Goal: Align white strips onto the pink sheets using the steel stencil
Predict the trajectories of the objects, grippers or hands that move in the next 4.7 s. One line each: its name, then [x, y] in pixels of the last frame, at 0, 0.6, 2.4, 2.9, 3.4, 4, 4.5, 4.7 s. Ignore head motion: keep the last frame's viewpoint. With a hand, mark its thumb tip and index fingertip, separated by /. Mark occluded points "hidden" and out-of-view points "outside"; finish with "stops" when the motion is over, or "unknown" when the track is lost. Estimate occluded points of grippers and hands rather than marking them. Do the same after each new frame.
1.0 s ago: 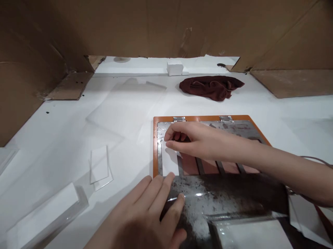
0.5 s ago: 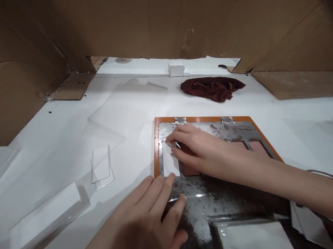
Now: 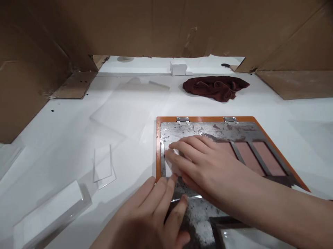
white strip: [170, 163] [169, 162] [175, 157] stops
white strip: hidden hidden [321, 211] [320, 196] [302, 174] [194, 155] stops
right hand: [178, 166]/[169, 159] [182, 172]/[169, 163] [330, 241]/[293, 181] [327, 208]/[311, 170] [310, 155]/[294, 154] [188, 144]/[195, 140] stops

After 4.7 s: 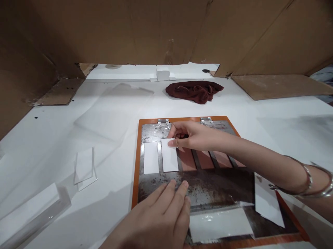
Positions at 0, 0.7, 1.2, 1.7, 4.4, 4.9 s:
white strip: [269, 201] [269, 201] [269, 201] [269, 201] [285, 200] [209, 154]
left hand: [194, 241]/[185, 199] [193, 239]/[187, 197] [180, 220]/[175, 184] [179, 217]/[174, 183] unknown
right hand: [165, 145]/[171, 142] [166, 146]/[171, 143] [165, 145]/[171, 143] [171, 150]/[171, 146] [279, 170]/[264, 168] [207, 135]/[206, 139]

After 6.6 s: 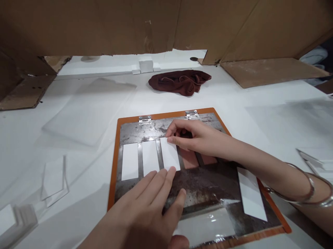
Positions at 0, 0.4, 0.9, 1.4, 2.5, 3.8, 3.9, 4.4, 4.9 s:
white strip: [252, 195] [252, 195] [252, 195] [252, 195] [250, 189] [274, 170] [277, 170] [197, 147] [192, 149]
left hand: [186, 230]/[182, 189] [188, 231]/[182, 190] [188, 234]/[184, 190] [188, 236]/[184, 189] [167, 213]/[179, 187] [211, 234]/[208, 193] [218, 233]/[209, 190] [215, 224]/[203, 186] [214, 221]/[204, 186]
right hand: [166, 139]/[169, 141] [169, 139]/[167, 144] [171, 147]/[167, 144] [176, 151]/[167, 148] [253, 205]/[245, 182] [277, 147]/[265, 146] [265, 141]/[257, 140] [189, 132]/[188, 132] [184, 133]/[185, 135]

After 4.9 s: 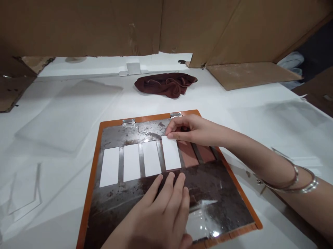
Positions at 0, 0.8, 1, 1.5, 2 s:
right hand: [165, 137]/[167, 138] [165, 137]/[167, 140] [164, 138]/[166, 140] [165, 141]/[165, 142] [173, 145]/[170, 150]

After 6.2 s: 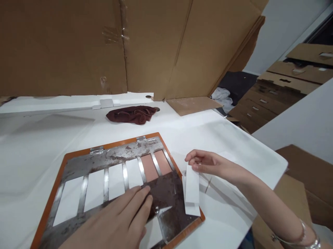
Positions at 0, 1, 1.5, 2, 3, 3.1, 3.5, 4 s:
white strip: [193, 184] [151, 167] stops
right hand: [188, 164]/[186, 163] [144, 156]/[148, 155] [145, 156]/[149, 155] [144, 156]/[149, 156] [149, 158]/[148, 161] [150, 159]/[149, 163] [153, 160]/[154, 167] [156, 160]/[155, 167]

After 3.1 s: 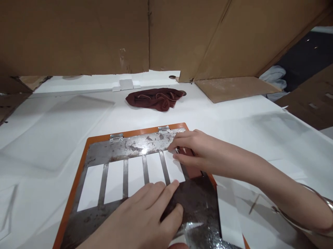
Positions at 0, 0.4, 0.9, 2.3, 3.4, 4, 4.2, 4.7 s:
white strip: [231, 218] [231, 218] [231, 218] [195, 163] [196, 161] stops
left hand: [188, 236]/[175, 208] [185, 234]/[174, 209] [186, 241]/[173, 212] outside/[201, 202] outside/[204, 203] outside/[204, 203] [210, 244]/[204, 204] [208, 235]/[204, 207]
right hand: [174, 155]/[172, 160] [178, 157]/[179, 166] [183, 158]/[179, 165] [189, 153]/[189, 146] [189, 152]/[191, 147] [188, 152]/[190, 147] [187, 152]/[190, 147] [193, 157]/[187, 148]

